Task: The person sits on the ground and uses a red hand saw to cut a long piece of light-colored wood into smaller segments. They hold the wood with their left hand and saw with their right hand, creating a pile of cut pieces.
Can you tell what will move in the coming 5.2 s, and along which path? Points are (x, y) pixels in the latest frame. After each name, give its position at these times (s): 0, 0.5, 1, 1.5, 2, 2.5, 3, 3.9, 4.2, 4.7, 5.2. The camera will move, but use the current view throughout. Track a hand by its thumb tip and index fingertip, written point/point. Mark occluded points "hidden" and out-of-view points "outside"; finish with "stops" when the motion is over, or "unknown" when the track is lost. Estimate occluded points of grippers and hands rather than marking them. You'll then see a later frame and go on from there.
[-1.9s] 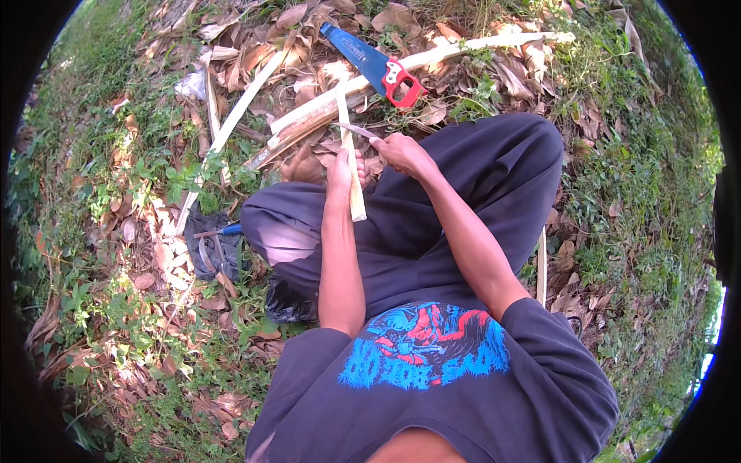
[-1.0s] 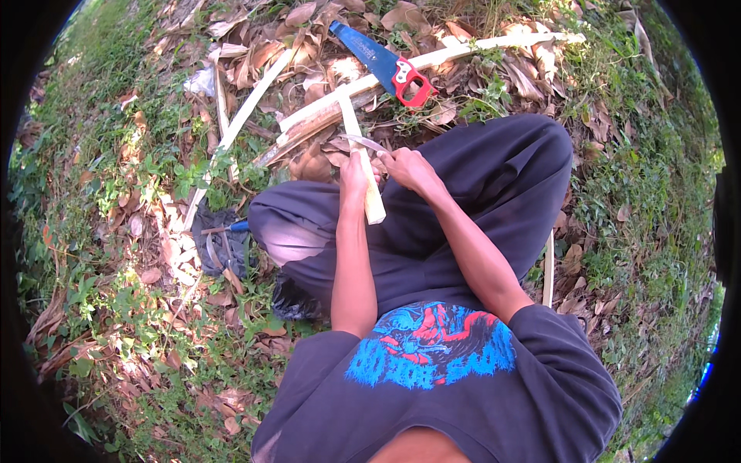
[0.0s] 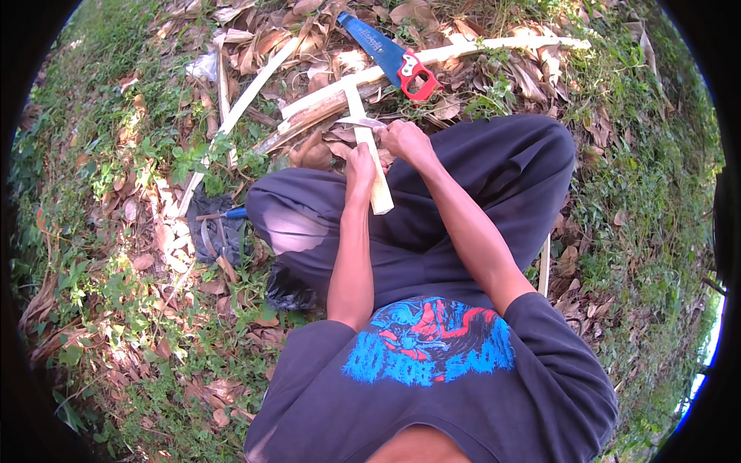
curved knife with wooden handle: (376, 124) (393, 131) (386, 118) (387, 103) (392, 135) (392, 129) (410, 112) (388, 127) (383, 137) (389, 118) (386, 117)
right hand: (380, 125)/(391, 135) (395, 134)/(412, 155) (387, 122)/(400, 133) (387, 108)/(399, 120) (395, 138)/(408, 151) (395, 133)/(409, 141) (412, 114)/(425, 136) (392, 133)/(402, 148) (391, 140)/(399, 152) (393, 124)/(402, 137) (390, 122)/(398, 136)

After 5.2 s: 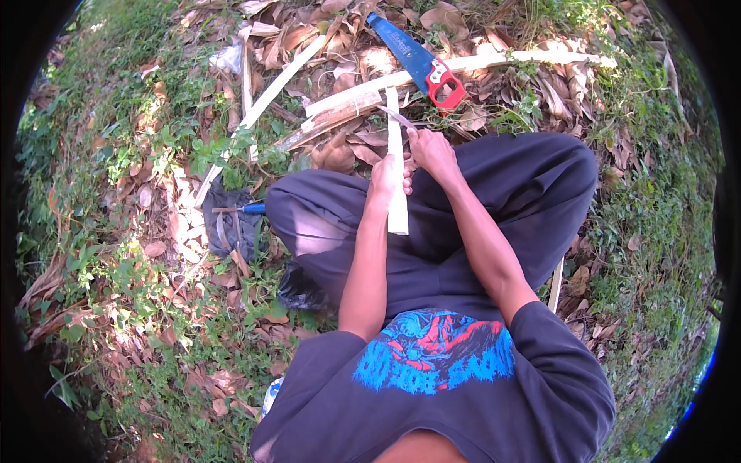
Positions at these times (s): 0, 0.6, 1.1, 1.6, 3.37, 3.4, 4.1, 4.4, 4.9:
curved knife with wooden handle: (408, 125) (390, 121) (417, 115) (376, 111) (244, 233) stops
short pale wood stick: (396, 160) (393, 158) (395, 159) (406, 158) (428, 83) (435, 77) (381, 88) (336, 100) (346, 103)
left hand: (390, 152)/(407, 155) (387, 152)/(399, 163) (389, 152)/(405, 156) (409, 140)/(401, 142) (417, 95)/(428, 93) (416, 92)/(428, 92) (368, 118)/(371, 111) (316, 118)/(314, 104) (321, 112)/(327, 104)
right hand: (411, 130)/(419, 145) (393, 127)/(403, 139) (418, 120)/(427, 133) (370, 134)/(372, 140) (437, 130)/(446, 124) (445, 127)/(451, 122) (425, 108)/(429, 116) (441, 115)/(451, 90) (444, 123)/(462, 102)

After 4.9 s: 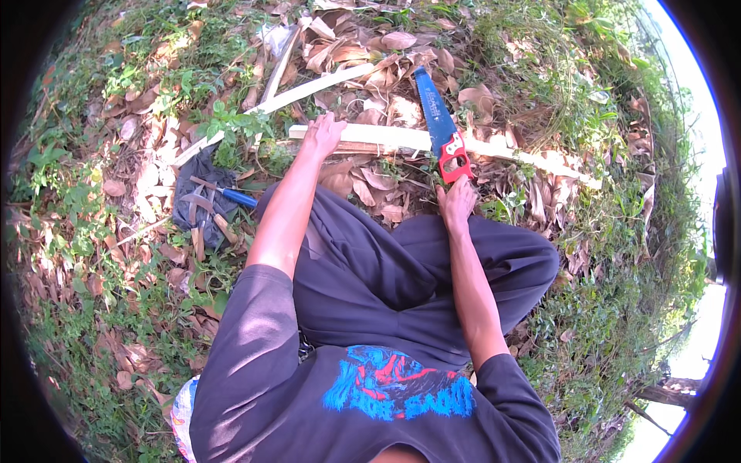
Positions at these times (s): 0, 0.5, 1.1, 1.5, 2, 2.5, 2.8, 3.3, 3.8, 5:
blue hand saw with red handle: (441, 127) (441, 124) (456, 117) (445, 125) (430, 140) (403, 171) (416, 162) (418, 167) (418, 165) (410, 158)
short pale wood stick: (361, 134) (363, 133) (366, 131) (371, 132) (369, 132) (368, 134) (367, 134) (367, 135) (368, 135) (382, 133)
left hand: (336, 132)/(343, 127) (346, 138)/(350, 126) (351, 137)/(353, 129) (361, 141)/(361, 128) (367, 136)/(362, 126) (372, 135)/(362, 124) (372, 136)/(362, 126) (372, 136)/(362, 126) (370, 136)/(361, 126) (378, 139)/(372, 129)
right hand: (438, 189)/(461, 177) (442, 175)/(455, 166) (470, 161)/(478, 153) (458, 159)/(461, 158) (442, 174)/(439, 175) (397, 205)/(404, 212) (422, 192)/(417, 194) (448, 209)/(428, 204) (456, 208)/(451, 205) (412, 212)/(410, 224)

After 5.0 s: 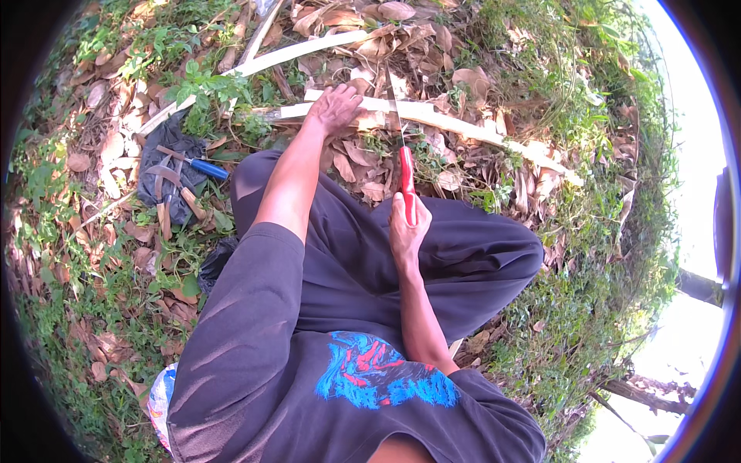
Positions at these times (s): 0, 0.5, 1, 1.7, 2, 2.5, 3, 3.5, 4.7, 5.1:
blue hand saw with red handle: (402, 135) (435, 135) (452, 141) (403, 142) (407, 139) (406, 144) (404, 160) (409, 153) (406, 145) (426, 139)
left hand: (364, 110)/(358, 100) (369, 115)/(371, 99) (367, 105)/(372, 96) (371, 113)/(375, 97) (369, 111)/(377, 95) (368, 112)/(377, 98) (367, 111)/(375, 98) (367, 108)/(374, 93) (367, 108)/(369, 98) (374, 109)/(376, 90)
right hand: (397, 194)/(395, 205) (429, 203)/(422, 209) (440, 206)/(433, 210) (396, 195)/(393, 210) (404, 192)/(399, 208) (400, 198)/(397, 217) (393, 217)/(393, 233) (404, 210)/(403, 224) (398, 197)/(398, 213) (421, 196)/(416, 211)

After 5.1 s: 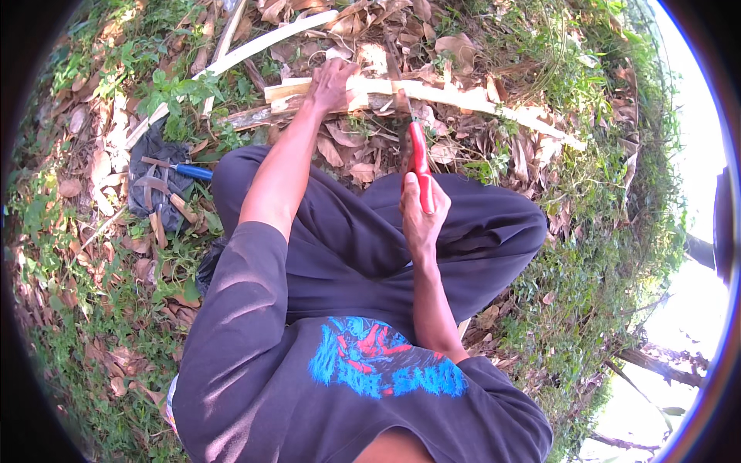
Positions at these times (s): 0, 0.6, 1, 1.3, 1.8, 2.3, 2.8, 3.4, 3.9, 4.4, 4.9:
blue hand saw with red handle: (409, 113) (427, 129) (437, 134) (425, 128) (384, 115) (388, 113) (387, 110) (391, 112) (377, 108) (378, 126) (385, 127)
left hand: (356, 89)/(356, 70) (355, 89)/(353, 81) (353, 73)/(351, 72) (348, 80)/(350, 76) (349, 87)/(355, 78) stops
right hand: (409, 175)/(406, 190) (434, 197)/(426, 210) (443, 201)/(435, 209) (426, 196)/(420, 206) (385, 172)/(386, 188) (390, 164)/(389, 183) (389, 158)/(389, 178) (400, 159)/(398, 178) (381, 157)/(386, 181) (383, 183)/(385, 205) (379, 181)/(382, 198)

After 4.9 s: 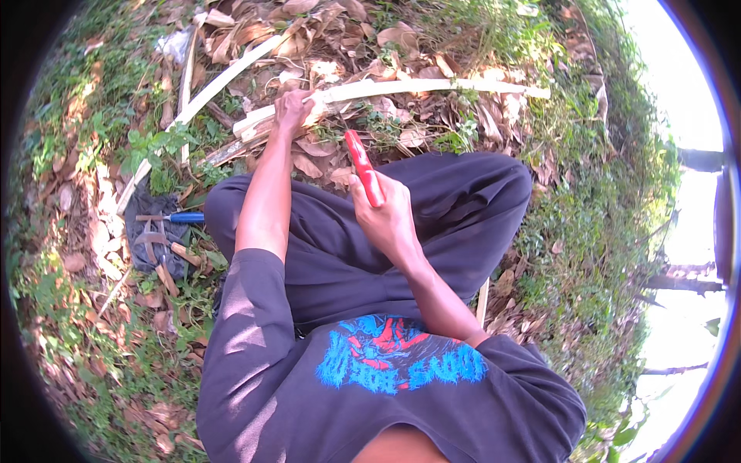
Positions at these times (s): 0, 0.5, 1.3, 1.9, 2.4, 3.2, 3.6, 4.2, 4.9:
blue hand saw with red handle: (345, 125) (349, 115) (352, 112) (350, 114) (353, 122) (355, 122) (355, 119) (358, 112) (354, 122)
right hand: (353, 176)/(361, 191) (348, 162)/(357, 176) (351, 156)/(359, 172) (349, 164)/(354, 171) (353, 173)/(361, 186) (352, 174)/(358, 186) (354, 168)/(360, 181) (357, 159)/(361, 169) (356, 173)/(361, 184)

